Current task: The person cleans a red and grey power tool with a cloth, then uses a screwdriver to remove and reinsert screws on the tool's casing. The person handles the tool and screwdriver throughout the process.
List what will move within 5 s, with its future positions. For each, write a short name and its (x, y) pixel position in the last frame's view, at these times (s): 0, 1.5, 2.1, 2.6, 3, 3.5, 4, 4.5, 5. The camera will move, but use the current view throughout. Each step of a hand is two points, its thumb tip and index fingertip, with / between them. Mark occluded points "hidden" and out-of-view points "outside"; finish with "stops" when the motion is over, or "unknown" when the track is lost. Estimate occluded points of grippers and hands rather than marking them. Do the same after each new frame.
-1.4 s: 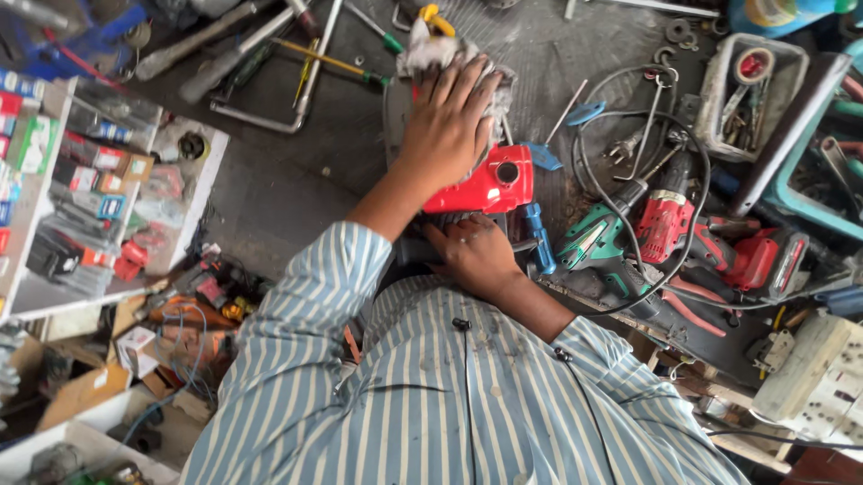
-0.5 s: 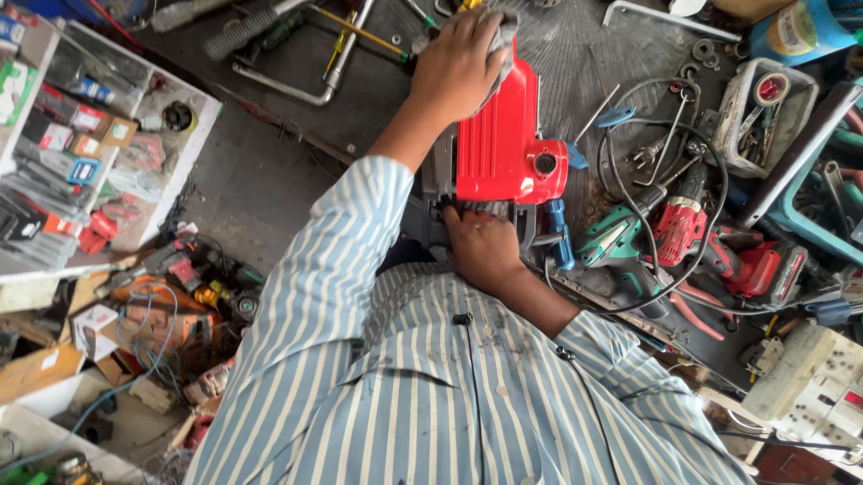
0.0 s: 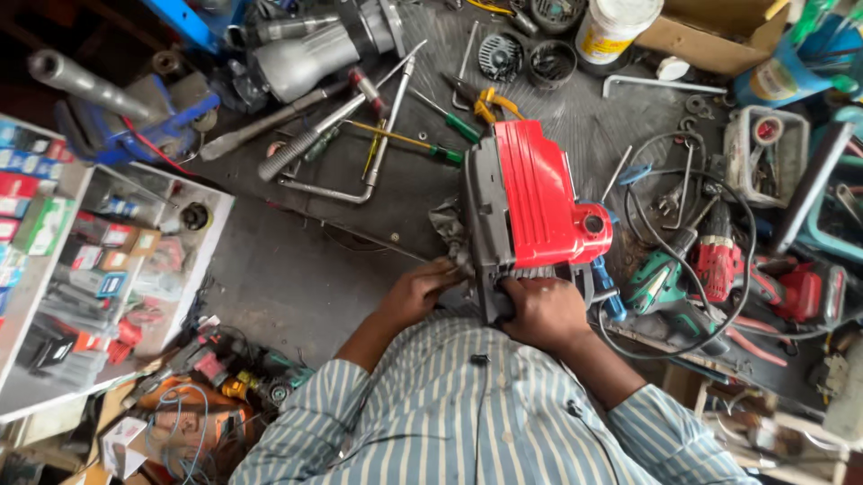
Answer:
red and grey power tool: (529, 202) (564, 221) (579, 217) (577, 216) (579, 216) (588, 198) (603, 213) (594, 211) (589, 219)
dirty grey cloth: (452, 236) (523, 225) (546, 217) (548, 228) (503, 189) (583, 251) (511, 132) (501, 178) (601, 203)
left hand: (441, 285)/(455, 272) (576, 294)/(576, 283) (587, 285)/(582, 253) (589, 290)/(580, 258) (515, 212)/(504, 168) (599, 292)/(616, 259) (512, 143)/(495, 115) (553, 189)/(534, 157) (617, 250)/(626, 202)
right hand: (503, 321)/(509, 289) (594, 306)/(594, 302) (607, 290)/(597, 273) (608, 293)/(596, 270) (625, 289)/(608, 263) (663, 264)/(643, 249) (656, 270)/(641, 257) (653, 269)/(638, 256) (617, 286)/(607, 270)

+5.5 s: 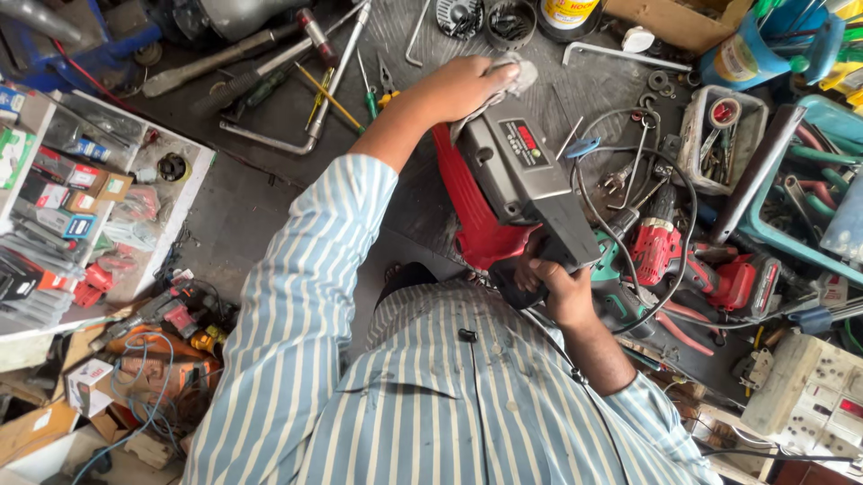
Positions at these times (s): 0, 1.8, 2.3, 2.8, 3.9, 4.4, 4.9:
red and grey power tool: (510, 191) (477, 200) stops
dirty grey cloth: (502, 81) (372, 11) stops
small black screw: hidden hidden (538, 129) (486, 152) stops
left hand: (516, 71)/(495, 77) (484, 16)/outside (524, 151)/(534, 137) (486, 156)/(483, 141) (469, 29)/(472, 15) (453, 20)/(455, 20) (459, 2)/outside
right hand: (534, 266)/(530, 251) (614, 211)/(627, 198) (536, 161)/(540, 146) (572, 223)/(555, 196) (558, 217)/(526, 191) (534, 45)/(537, 40) (476, 29)/(482, 11)

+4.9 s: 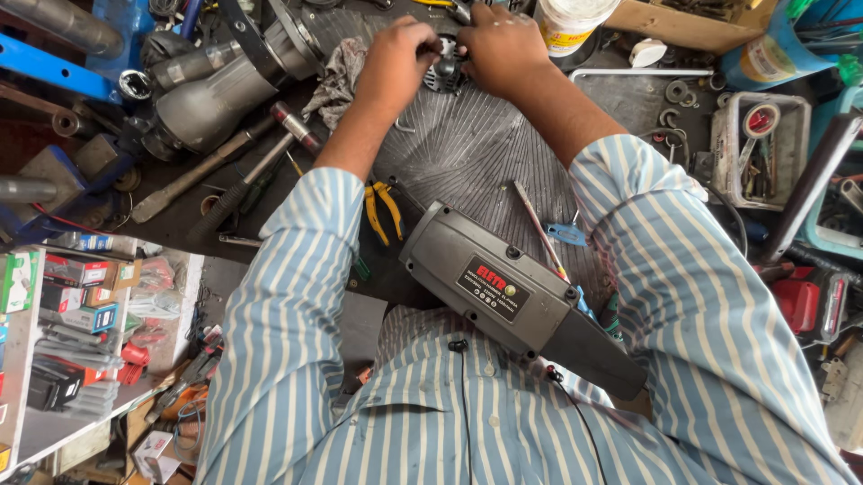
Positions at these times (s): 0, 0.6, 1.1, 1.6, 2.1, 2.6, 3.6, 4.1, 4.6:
round dark cup of screws: (503, 67) (503, 67) (503, 67) (503, 67) (503, 67) (503, 67) (503, 67) (495, 87) (502, 114)
left hand: (439, 51)/(440, 39) (413, 243)/(402, 229) (406, 275)/(402, 270) (465, 69)/(458, 52) unknown
right hand: (461, 69)/(465, 47) (467, 84)/(475, 61) (456, 92)/(461, 85) (517, 118)/(529, 96) (510, 355)/(505, 343) (482, 354)/(475, 339) (618, 358)/(646, 338) (612, 358)/(607, 334) (618, 360)/(610, 334)

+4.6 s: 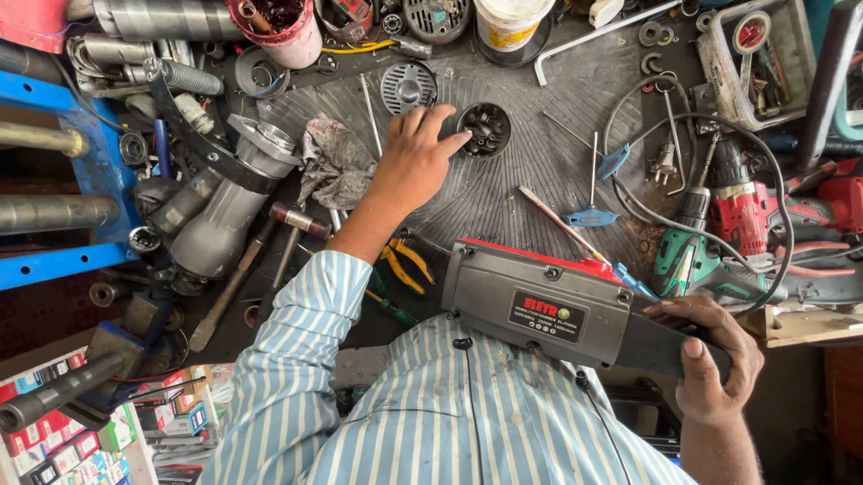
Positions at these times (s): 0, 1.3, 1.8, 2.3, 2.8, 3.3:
left hand: (447, 152)/(464, 139) (463, 137)/(465, 121) (468, 117)/(467, 119) (491, 136)/(492, 121) (480, 137)/(471, 135) (495, 145)/(495, 132)
right hand: (688, 341)/(668, 309) (683, 344)/(666, 312) (682, 342)/(665, 308) (679, 341)/(665, 306) (674, 342)/(662, 305) (666, 332)/(659, 288)

